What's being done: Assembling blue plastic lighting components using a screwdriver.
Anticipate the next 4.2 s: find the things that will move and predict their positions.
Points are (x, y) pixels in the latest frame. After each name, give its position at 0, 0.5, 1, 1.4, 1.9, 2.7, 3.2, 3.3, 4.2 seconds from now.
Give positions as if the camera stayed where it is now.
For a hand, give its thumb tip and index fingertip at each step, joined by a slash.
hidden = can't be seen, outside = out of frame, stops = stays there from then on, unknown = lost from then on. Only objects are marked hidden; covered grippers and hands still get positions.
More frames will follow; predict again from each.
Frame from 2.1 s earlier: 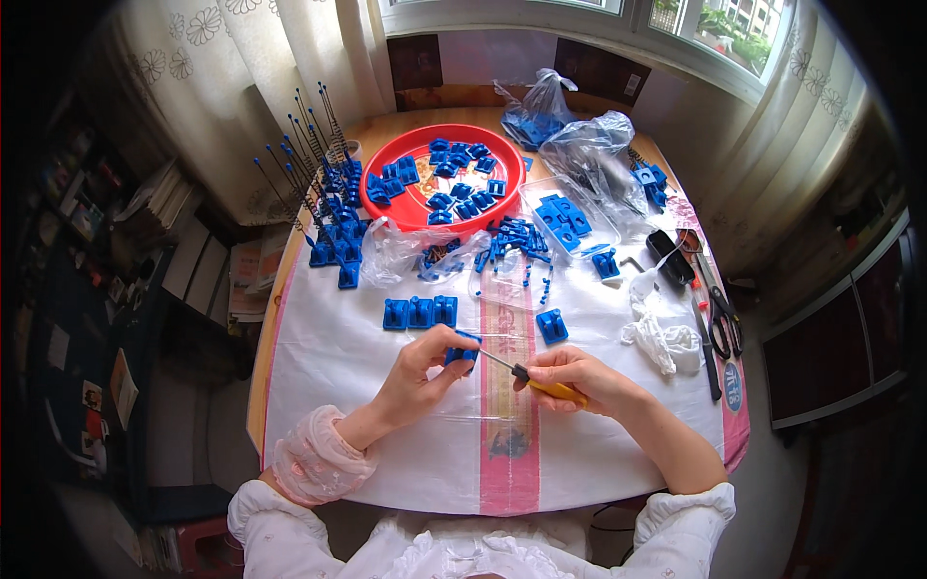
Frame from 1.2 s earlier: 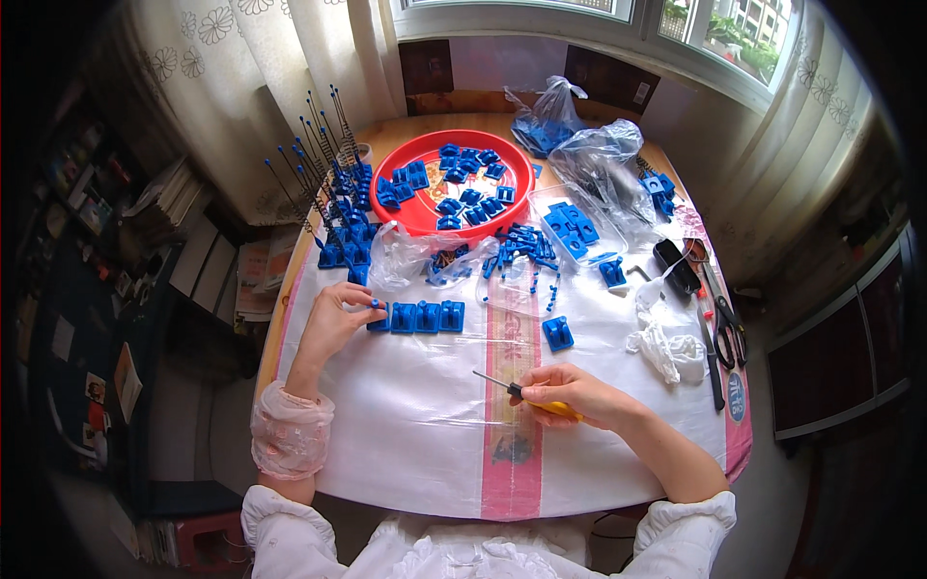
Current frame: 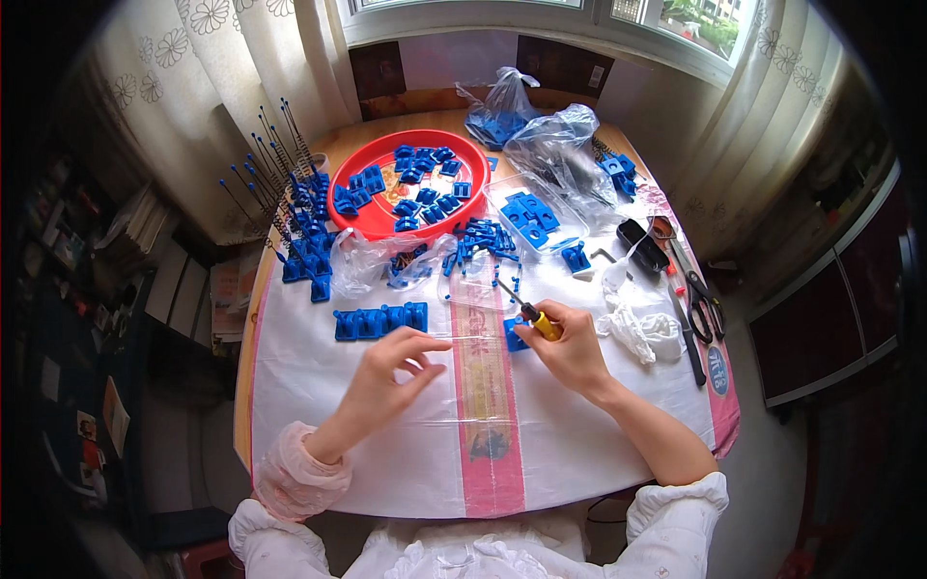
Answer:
yellow-handled screwdriver: (533, 314) (503, 364) (506, 349) (504, 352) (505, 350) (498, 361) stops
blue plastic square bracket: (516, 334) (473, 370) (447, 344) (444, 338) stops
left hand: (437, 369)/(444, 342) (479, 380)/(482, 350) (436, 341)/(443, 325) (431, 336)/(441, 322) (431, 338)/(439, 320) (437, 342)/(448, 322) (445, 351)/(453, 328) stops
right hand: (517, 330)/(524, 322) (487, 376)/(493, 355) (509, 357)/(511, 340) (506, 361)/(508, 341) (507, 360)/(510, 338) (520, 365)/(502, 353) (516, 372)/(504, 359) (513, 370)/(503, 357) (503, 371)/(505, 357)

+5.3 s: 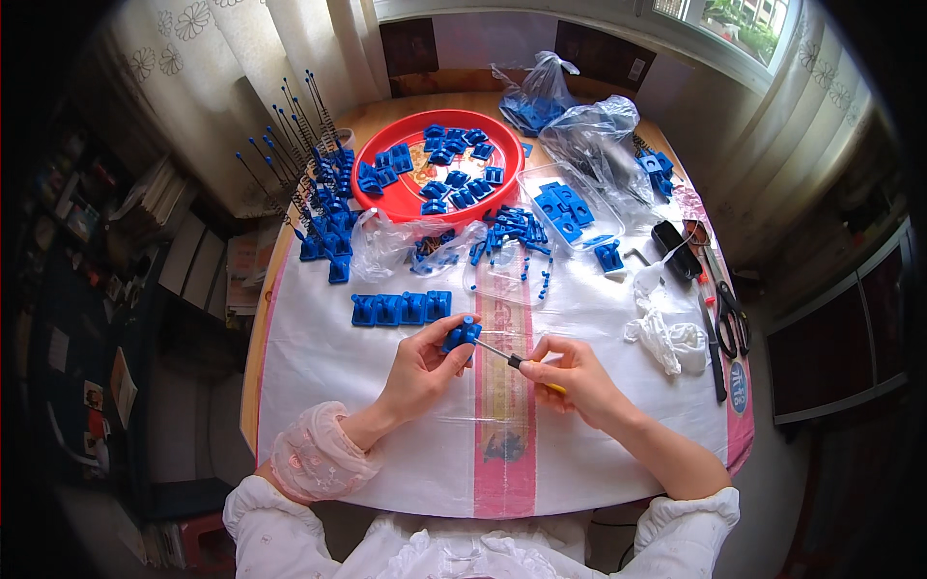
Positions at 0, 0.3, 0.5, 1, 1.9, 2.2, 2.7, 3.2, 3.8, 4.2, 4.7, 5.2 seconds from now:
yellow-handled screwdriver: (526, 368) (528, 365) (532, 370) (530, 369) (529, 373) (529, 369) (538, 360) stops
right hand: (525, 364)/(531, 371) (522, 371)/(534, 370) (528, 375)/(541, 371) (523, 376)/(543, 371) (532, 353)/(530, 375) (525, 371)/(526, 359) (538, 365)/(548, 353) (530, 363)/(545, 358) (529, 366)/(541, 355) (541, 359)/(550, 350) (532, 367)/(550, 364) (533, 365)/(552, 364)

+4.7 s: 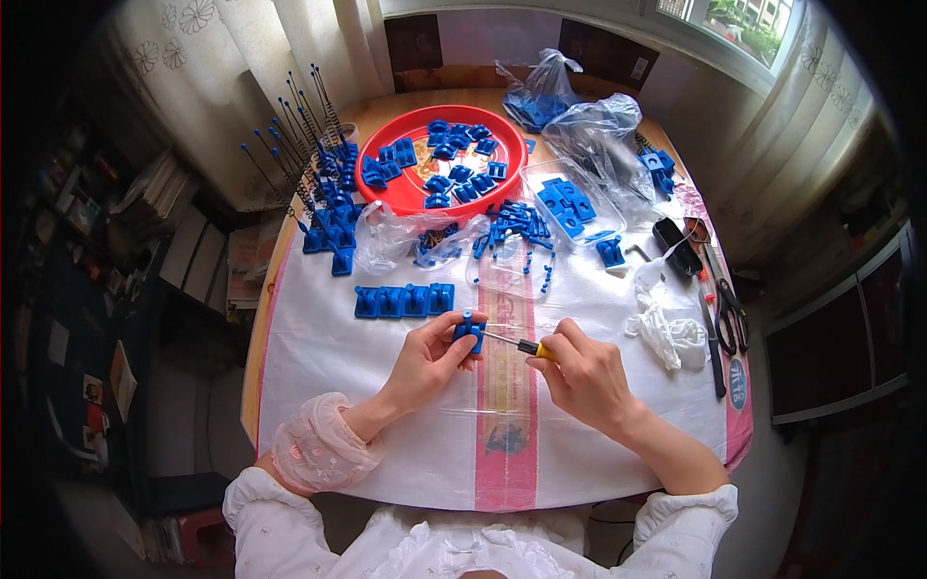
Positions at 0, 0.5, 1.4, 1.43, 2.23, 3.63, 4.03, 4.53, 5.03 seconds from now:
yellow-handled screwdriver: (536, 349) (538, 349) (545, 369) (544, 368) (540, 349) (537, 357) (535, 366) (562, 336) (533, 370)
blue plastic square bracket: (469, 336) (471, 338) (478, 348) (478, 349) (470, 341) (470, 341) (471, 342) (485, 348) (496, 379)
left hand: (475, 341)/(484, 318) (475, 343)/(486, 323) (481, 360)/(498, 334) (481, 358)/(497, 333) (478, 346)/(487, 326) (478, 348)/(487, 327) (480, 348)/(490, 328) (495, 372)/(502, 338) (502, 398)/(510, 366)
right hand: (534, 360)/(552, 357) (535, 358)/(553, 356) (540, 356)/(544, 390) (539, 355)/(543, 386) (536, 357)/(547, 349) (530, 367)/(544, 357) (529, 364)/(532, 372) (539, 365)/(548, 355) (512, 381)/(519, 363)

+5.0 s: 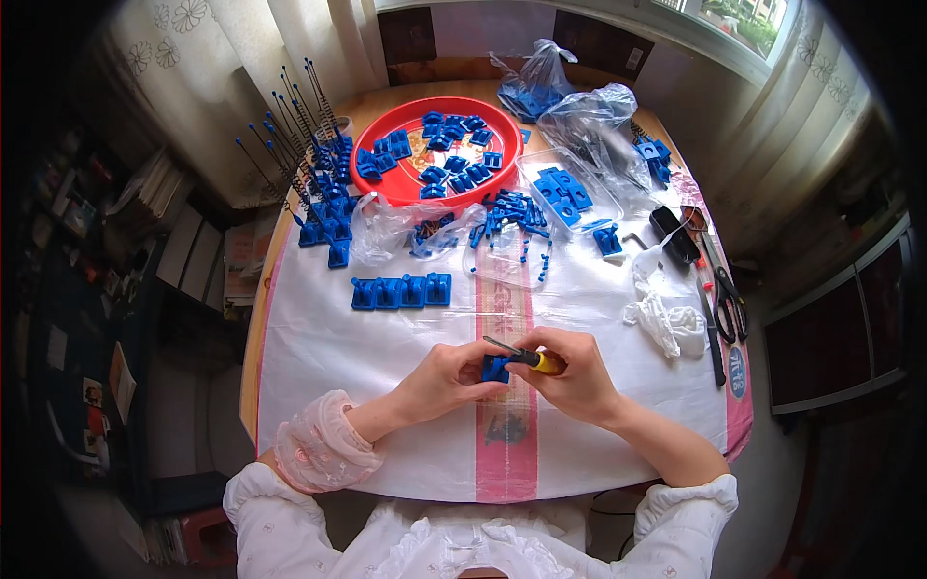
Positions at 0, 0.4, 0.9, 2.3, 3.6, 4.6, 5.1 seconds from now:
yellow-handled screwdriver: (532, 359) (530, 362) (530, 361) (541, 381) (578, 291) (578, 330) (578, 330)
blue plastic square bracket: (495, 369) (497, 370) (497, 371) (503, 368) (486, 336) (497, 346) (492, 340)
left hand: (501, 388)/(509, 356) (503, 386)/(514, 356) (504, 387)/(514, 359) (509, 388)/(524, 355) (497, 357)/(500, 319) (503, 366)/(508, 326) (497, 361)/(501, 322)
right hand: (511, 370)/(518, 353) (512, 373)/(521, 359) (513, 373)/(521, 359) (522, 380)/(520, 363) (572, 305)/(582, 267) (520, 366)/(517, 332) (520, 357)/(519, 320)

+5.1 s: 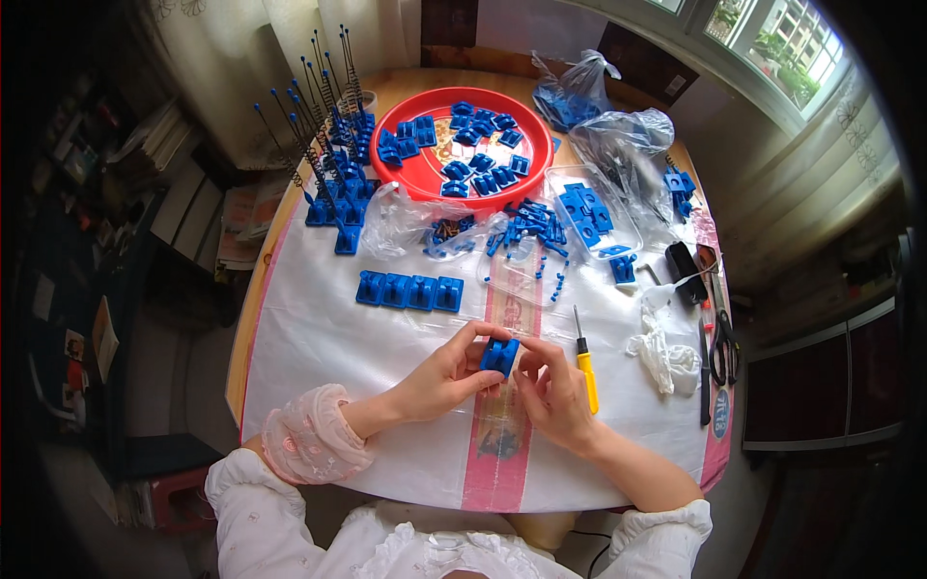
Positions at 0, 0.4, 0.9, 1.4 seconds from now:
blue plastic square bracket: (498, 356) (496, 356) (302, 293) (328, 278)
left hand: (501, 379)/(509, 339) (503, 380)/(505, 340) (326, 292)/(322, 279) (343, 273)/(334, 269)
right hand: (521, 374)/(528, 340) (526, 375)/(531, 344) (522, 378)/(518, 356) (519, 377)/(513, 368)

